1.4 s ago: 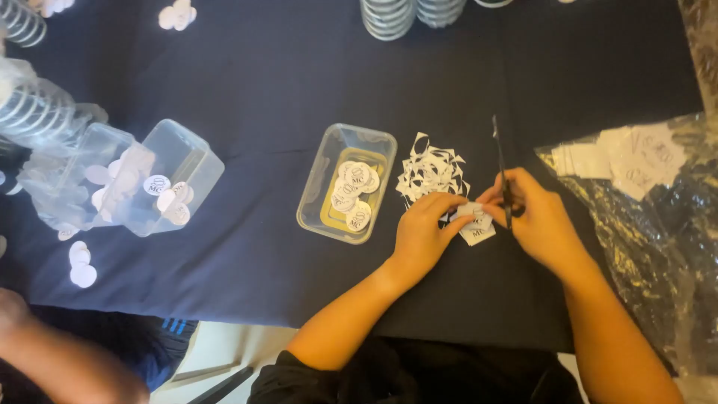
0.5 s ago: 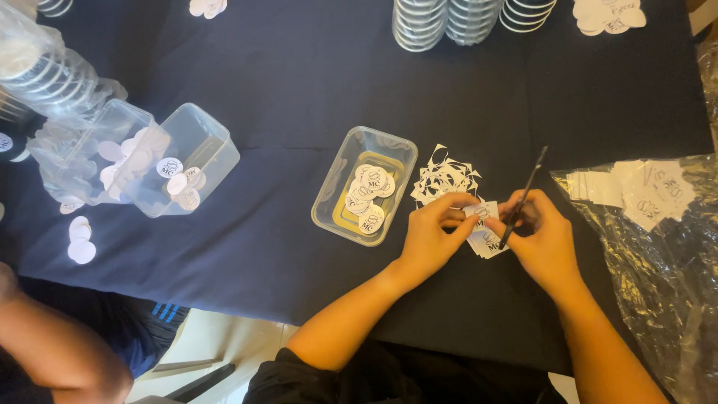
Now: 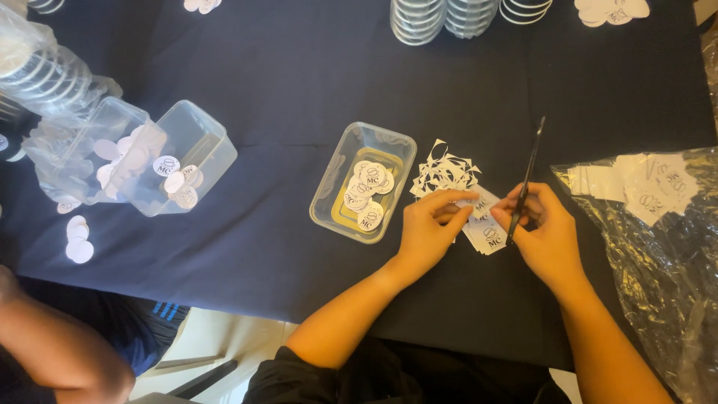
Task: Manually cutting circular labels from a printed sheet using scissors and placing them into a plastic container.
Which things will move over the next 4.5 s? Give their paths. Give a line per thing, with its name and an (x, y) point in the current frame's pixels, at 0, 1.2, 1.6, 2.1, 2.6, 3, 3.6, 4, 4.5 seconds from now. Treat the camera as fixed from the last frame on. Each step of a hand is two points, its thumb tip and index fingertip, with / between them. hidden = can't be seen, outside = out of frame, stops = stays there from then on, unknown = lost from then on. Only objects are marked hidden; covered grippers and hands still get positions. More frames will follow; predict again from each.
black-handled scissors: (524, 191) (481, 207) (480, 208) (476, 208) (480, 206) (490, 203) (487, 206) (491, 205) (476, 216)
square paper label with MC logo: (480, 204) (457, 182) (461, 188) (459, 187) (464, 193) (465, 201) (469, 200) (460, 192) (437, 179)
left hand: (469, 209)/(474, 192) (447, 192)/(453, 173) (448, 192)/(457, 178) (446, 190)/(456, 180) (458, 203)/(458, 178) (464, 199)/(471, 188) (458, 201)/(467, 195) (454, 197)/(448, 187) (437, 187)/(421, 173)
right hand: (491, 211)/(510, 198) (464, 235)/(471, 227) (464, 236)/(472, 226) (461, 237)/(470, 227) (465, 236)/(471, 224) (472, 229)/(477, 219) (469, 232)/(475, 223) (472, 232)/(477, 221) (458, 249)/(459, 235)

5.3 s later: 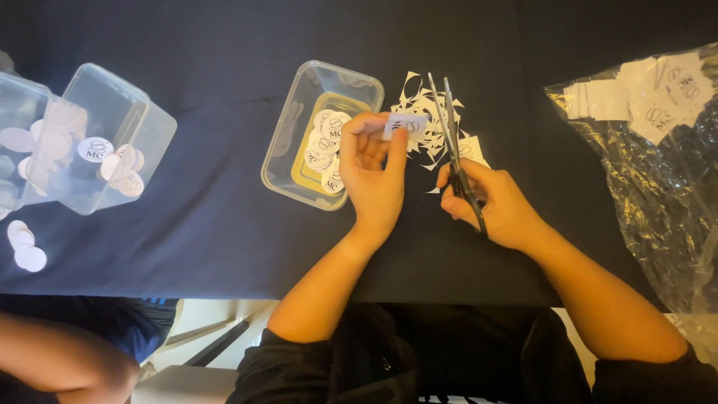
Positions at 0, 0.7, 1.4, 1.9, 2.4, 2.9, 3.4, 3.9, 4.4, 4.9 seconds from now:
black-handled scissors: (455, 163) (454, 166) (457, 166) (461, 167) (462, 164) (461, 164) (460, 159) (460, 160) (459, 162) (483, 169)
square paper label with MC logo: (406, 127) (425, 118) (434, 131) (438, 134) (439, 134) (440, 134) (437, 131) (436, 130) (432, 125) (430, 170)
left hand: (402, 130)/(383, 122) (421, 137)/(392, 117) (438, 146)/(427, 136) (441, 152)/(430, 138) (444, 156)/(433, 141) (444, 155)/(433, 139) (440, 151)/(429, 136) (441, 150)/(431, 133) (432, 143)/(422, 125) (420, 160)/(441, 160)
right hand: (439, 203)/(440, 185) (438, 203)/(435, 189) (438, 198)/(436, 187) (438, 195)/(441, 193) (436, 189)/(446, 195) (437, 192)/(446, 198) (438, 192)/(438, 189) (436, 191)/(435, 184) (439, 194)/(437, 185) (485, 201)/(499, 203)

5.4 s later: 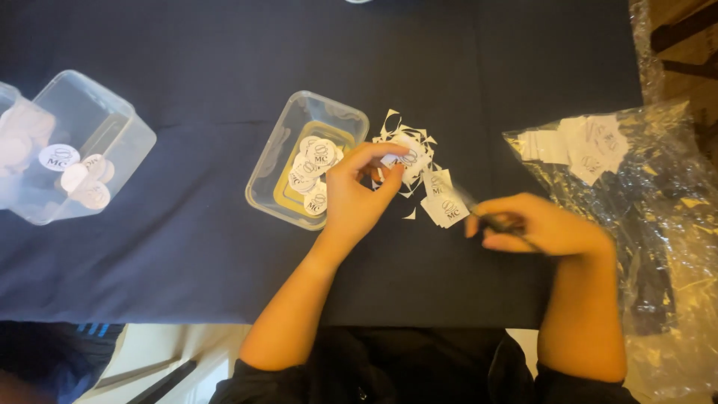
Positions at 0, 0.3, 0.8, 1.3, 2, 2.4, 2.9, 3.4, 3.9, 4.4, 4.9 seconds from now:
black-handled scissors: (480, 214) (454, 175) (449, 199) (453, 180) (447, 183) (450, 177) (447, 195) (432, 199) stops
square paper label with MC logo: (404, 157) (378, 137) (400, 164) (400, 158) (387, 151) (381, 149) (380, 145) (399, 157) (414, 168) stops
left hand: (397, 168)/(406, 156) (383, 152)/(361, 127) (405, 165)/(394, 152) (404, 169)/(393, 150) (383, 159)/(383, 137) (376, 160)/(379, 139) (383, 155)/(365, 125) (397, 162)/(381, 156) (415, 174)/(405, 154) stops
right hand: (479, 243)/(470, 240) (444, 209)/(440, 203) (448, 231)/(454, 233) (441, 204)/(440, 211) (435, 209)/(442, 222) (446, 201)/(435, 210) (429, 231)/(430, 224) (413, 231)/(416, 213) (412, 234)/(415, 217) (416, 232)/(416, 216) (414, 228)/(417, 215)

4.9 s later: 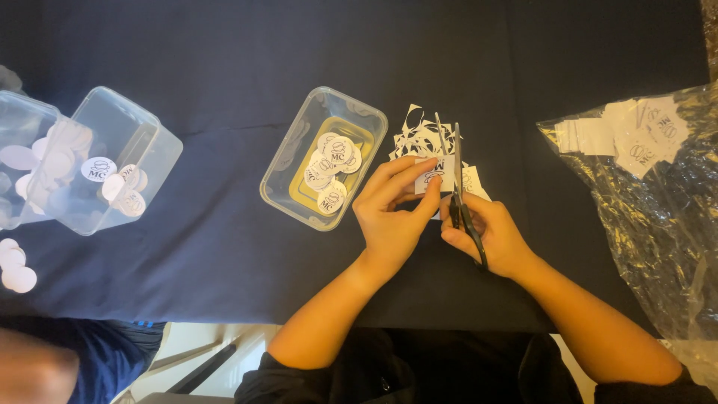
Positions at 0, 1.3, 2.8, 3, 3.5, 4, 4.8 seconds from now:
left hand: (436, 178)/(430, 158) (434, 176)/(427, 156) (436, 171)/(420, 146) stops
right hand: (437, 229)/(440, 215) (442, 225)/(444, 221) (444, 220)/(444, 219) (444, 218)/(444, 216) (447, 217)/(448, 216) (451, 217)/(452, 215) (456, 220)/(457, 220)

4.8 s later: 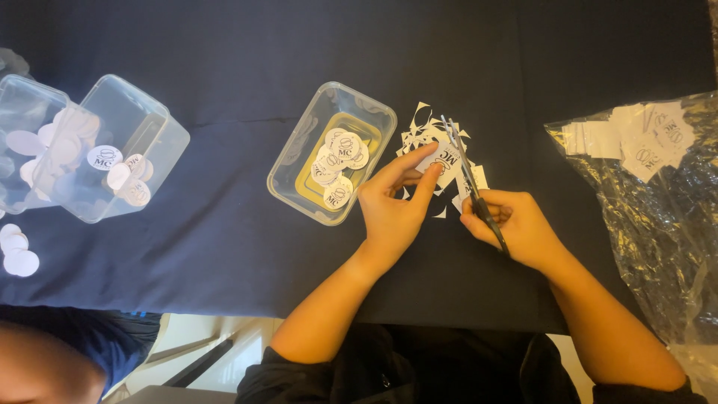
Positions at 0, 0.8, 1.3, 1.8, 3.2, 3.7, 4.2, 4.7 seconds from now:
square paper label with MC logo: (442, 163) (441, 161) (442, 158) (442, 159) (420, 147) (436, 163) (436, 172) (449, 165)
left hand: (437, 166)/(432, 143) (439, 166)/(436, 143) (435, 166)/(434, 142) (435, 165)/(434, 140) (419, 152)/(411, 134) (423, 155)/(418, 148) (428, 160)/(446, 147) (437, 165)/(438, 155)

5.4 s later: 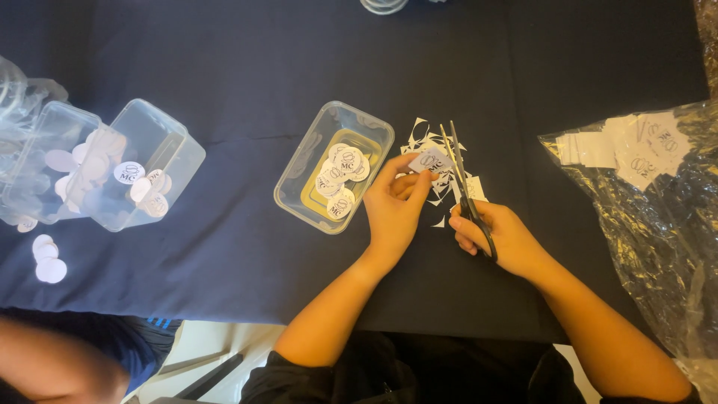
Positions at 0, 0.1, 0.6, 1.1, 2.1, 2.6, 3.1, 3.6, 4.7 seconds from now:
black-handled scissors: (466, 196) (465, 196) (466, 202) (464, 201) (460, 204) (461, 200) (467, 200) (452, 215) (458, 210)
square paper label with MC logo: (431, 163) (432, 166) (431, 165) (427, 165) (432, 166) (427, 162) (418, 157) (401, 180) (423, 165)
left hand: (427, 176)/(419, 159) (430, 176)/(426, 163) (425, 169)/(424, 156) (423, 172)/(415, 162) (428, 179)/(412, 145) (424, 175)/(405, 150) (414, 167)/(398, 150) (394, 186)/(396, 168) (417, 171)/(411, 152)
right hand: (451, 219)/(452, 229) (452, 220)/(451, 230) (451, 225)/(450, 232) (449, 223)/(447, 233) (443, 227)/(446, 236) (445, 222)/(446, 230) (450, 223)/(446, 228) (444, 241)/(434, 253) (439, 237)/(437, 241)

